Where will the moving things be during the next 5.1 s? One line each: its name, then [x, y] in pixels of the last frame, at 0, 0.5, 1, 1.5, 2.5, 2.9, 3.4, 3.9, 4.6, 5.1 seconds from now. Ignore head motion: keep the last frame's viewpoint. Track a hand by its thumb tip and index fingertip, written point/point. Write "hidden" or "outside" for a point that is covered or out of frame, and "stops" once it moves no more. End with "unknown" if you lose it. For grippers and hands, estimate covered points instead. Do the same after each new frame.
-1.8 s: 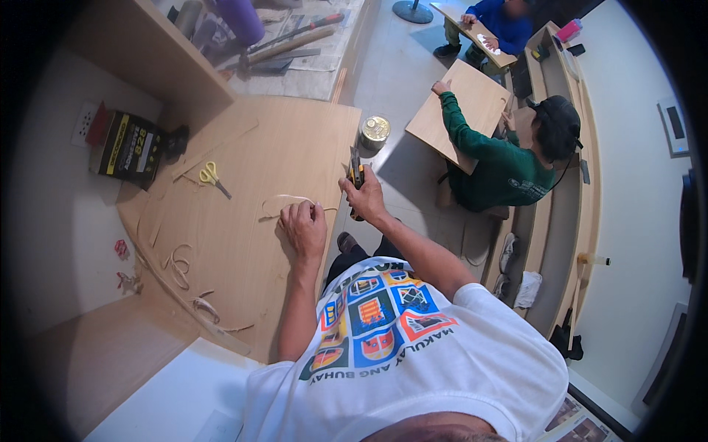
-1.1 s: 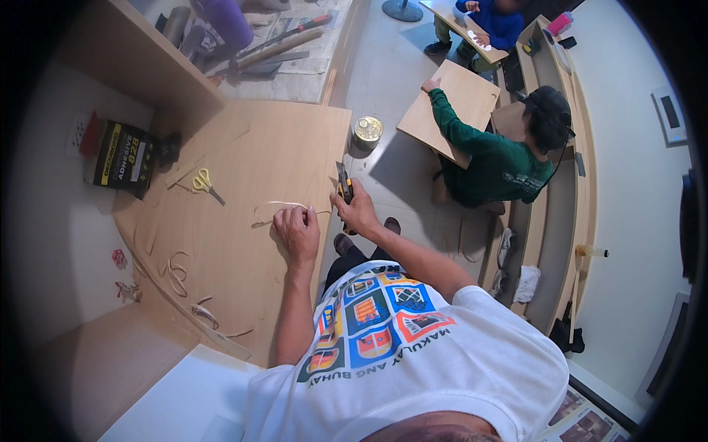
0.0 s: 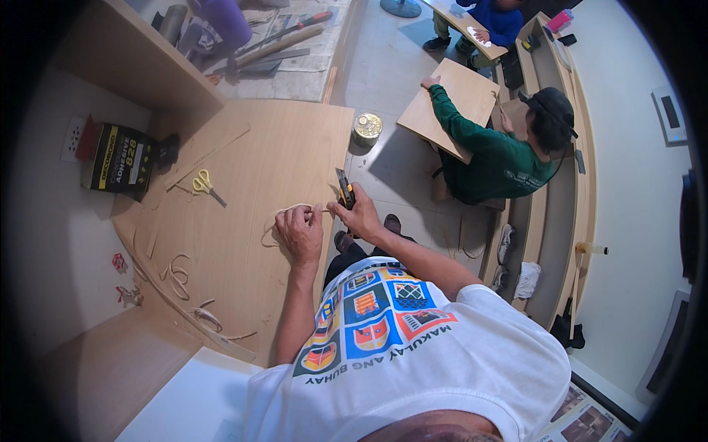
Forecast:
thin strip of wood edge banding: [292, 207] [289, 194] [286, 197] [283, 202] [290, 194] [286, 202] [285, 203] [283, 196] [288, 199] [288, 201]
left hand: [317, 209]/[310, 214] [326, 196]/[319, 200] [323, 193]/[317, 203] [322, 196]/[316, 207] [317, 204]/[312, 212] stops

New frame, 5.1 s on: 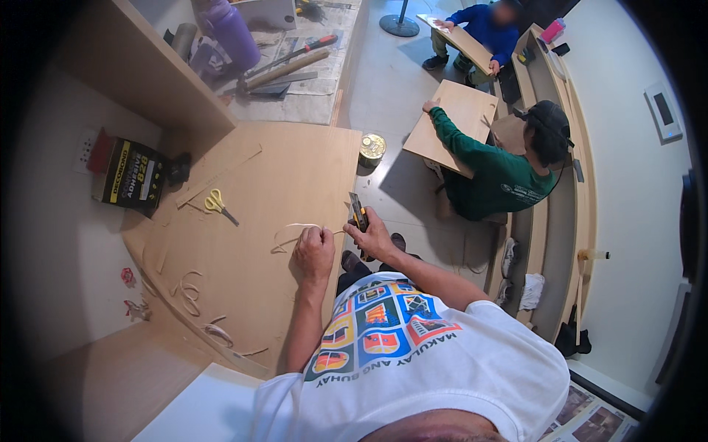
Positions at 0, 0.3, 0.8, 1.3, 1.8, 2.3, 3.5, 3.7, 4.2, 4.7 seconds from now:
yellow and black utility knife: [360, 215] [355, 215] [347, 209] [357, 201] [358, 203] [365, 214] [363, 240] stops
thin strip of wood edge banding: [299, 224] [296, 224] [294, 226] [295, 222] [297, 224] [292, 220] [290, 238] [293, 237] stops
right hand: [344, 227]/[357, 223] [340, 225]/[355, 219] [334, 220]/[348, 216] [343, 208]/[353, 207] [345, 212]/[354, 207] [348, 219]/[357, 217] [354, 239]/[364, 246] stops

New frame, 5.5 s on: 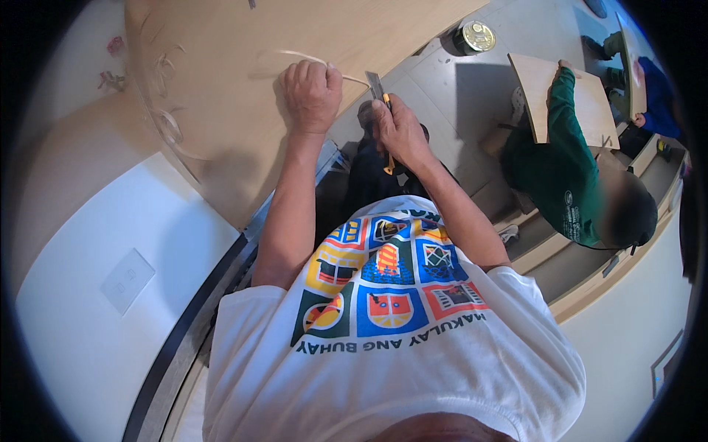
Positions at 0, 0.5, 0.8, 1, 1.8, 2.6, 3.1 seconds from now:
yellow and black utility knife: [385, 112] [394, 117] [391, 119] [389, 120] [390, 123] [381, 127] [381, 125]
thin strip of wood edge banding: [305, 55] [303, 66] [306, 67] [305, 70] [304, 73] [293, 84] [291, 83]
left hand: [330, 67]/[323, 79] [327, 81]/[320, 90] [328, 78]/[320, 91] [329, 83]/[322, 92] [322, 78]/[317, 94] [311, 90]/[305, 104] [308, 91]/[301, 106]
right hand: [374, 104]/[381, 119] [382, 108]/[388, 123] [379, 112]/[386, 125] [377, 113]/[383, 126] [376, 113]/[382, 127] [368, 116]/[375, 131] [368, 120]/[375, 134]

